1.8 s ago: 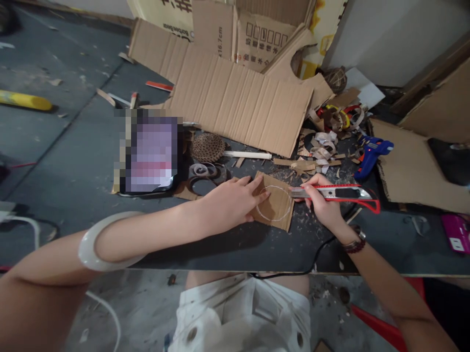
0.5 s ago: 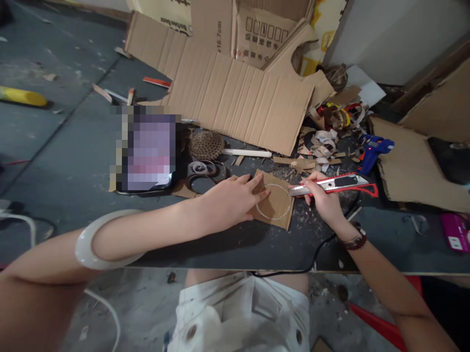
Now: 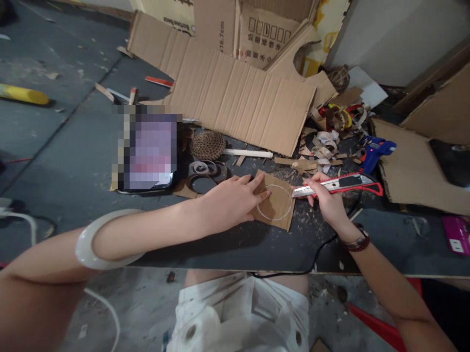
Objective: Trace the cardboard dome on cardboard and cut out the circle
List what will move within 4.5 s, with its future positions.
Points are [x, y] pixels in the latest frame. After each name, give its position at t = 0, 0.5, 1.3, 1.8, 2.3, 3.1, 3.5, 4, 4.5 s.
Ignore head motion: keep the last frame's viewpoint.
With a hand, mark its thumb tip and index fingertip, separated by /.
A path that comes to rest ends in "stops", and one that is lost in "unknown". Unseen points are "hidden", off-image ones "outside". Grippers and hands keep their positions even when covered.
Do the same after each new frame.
red utility knife: [339, 184] [331, 209] [335, 189] [334, 187] [333, 188] [331, 199] [329, 197] [331, 196] [334, 194]
left hand: [251, 215]/[269, 192] [251, 213]/[270, 193] [251, 214]/[269, 193] [250, 212]/[277, 203] stops
right hand: [307, 179]/[312, 189] [301, 191]/[306, 201] [306, 179]/[304, 180] [302, 184]/[302, 191] [301, 183]/[302, 192] [296, 190]/[299, 199] [294, 188]/[300, 199] [297, 188]/[293, 193] [300, 186]/[295, 191]

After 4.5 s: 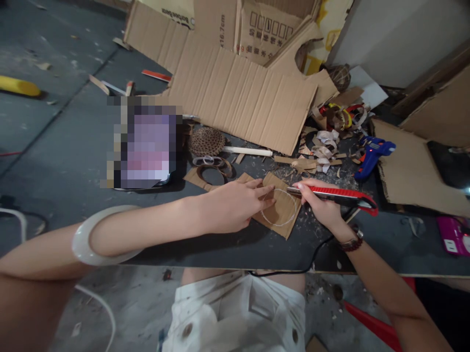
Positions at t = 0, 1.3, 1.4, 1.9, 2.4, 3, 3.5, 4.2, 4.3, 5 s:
red utility knife: [333, 194] [328, 200] [328, 200] [330, 198] [334, 195] [330, 203] [334, 192] [346, 188] [347, 188] [336, 200]
right hand: [299, 185]/[294, 190] [295, 190]/[292, 197] [295, 189]/[292, 196] [297, 189]/[293, 192] [300, 186]/[295, 190] [295, 190]/[292, 197] [301, 182]/[294, 189] [310, 177]/[304, 185] [314, 176]/[307, 184] [299, 189]/[296, 196]

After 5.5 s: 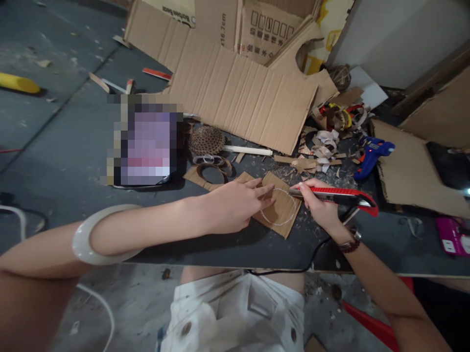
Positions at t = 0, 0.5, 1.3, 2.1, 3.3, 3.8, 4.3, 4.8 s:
cardboard piece with a traced white circle: [275, 204] [275, 204] [274, 204] [272, 210] [280, 196] stops
right hand: [301, 184]/[295, 192] [304, 182]/[298, 191] [299, 185]/[295, 194] [303, 188]/[302, 191] [305, 178]/[305, 184] [304, 178]/[298, 183] [308, 176]/[299, 182] [303, 181]/[298, 189]

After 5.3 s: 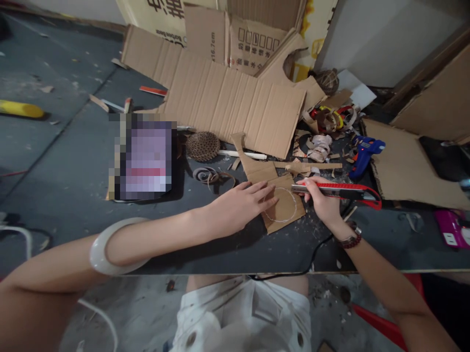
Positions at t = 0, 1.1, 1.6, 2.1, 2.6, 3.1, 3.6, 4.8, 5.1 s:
red utility knife: [337, 190] [327, 187] [331, 186] [330, 185] [325, 188] [323, 192] [324, 187] stops
left hand: [245, 211]/[276, 199] [242, 214]/[271, 201] [234, 220]/[261, 204] stops
right hand: [304, 179]/[296, 185] [297, 179]/[297, 191] [299, 180]/[297, 190] [299, 179]/[298, 189] [294, 182]/[295, 189] [290, 185]/[290, 190] stops

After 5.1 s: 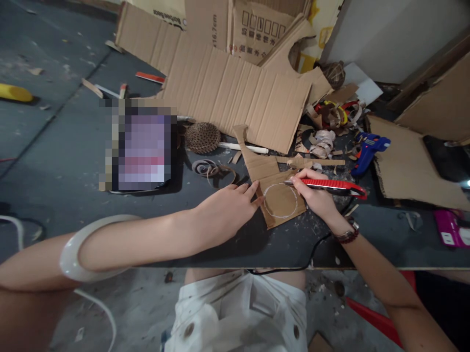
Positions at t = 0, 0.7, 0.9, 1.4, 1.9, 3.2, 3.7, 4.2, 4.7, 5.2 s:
red utility knife: [328, 185] [323, 178] [323, 177] [323, 178] [320, 172] [323, 175] [325, 173] [328, 175] [319, 175] [317, 175]
right hand: [292, 177]/[297, 188] [293, 175]/[294, 183] [293, 175]/[294, 182] [292, 176]/[294, 181] [290, 175]/[299, 180] [291, 174]/[303, 186] [295, 171]/[306, 181] [295, 173]/[305, 182] [289, 176]/[298, 182] [287, 178]/[296, 182]

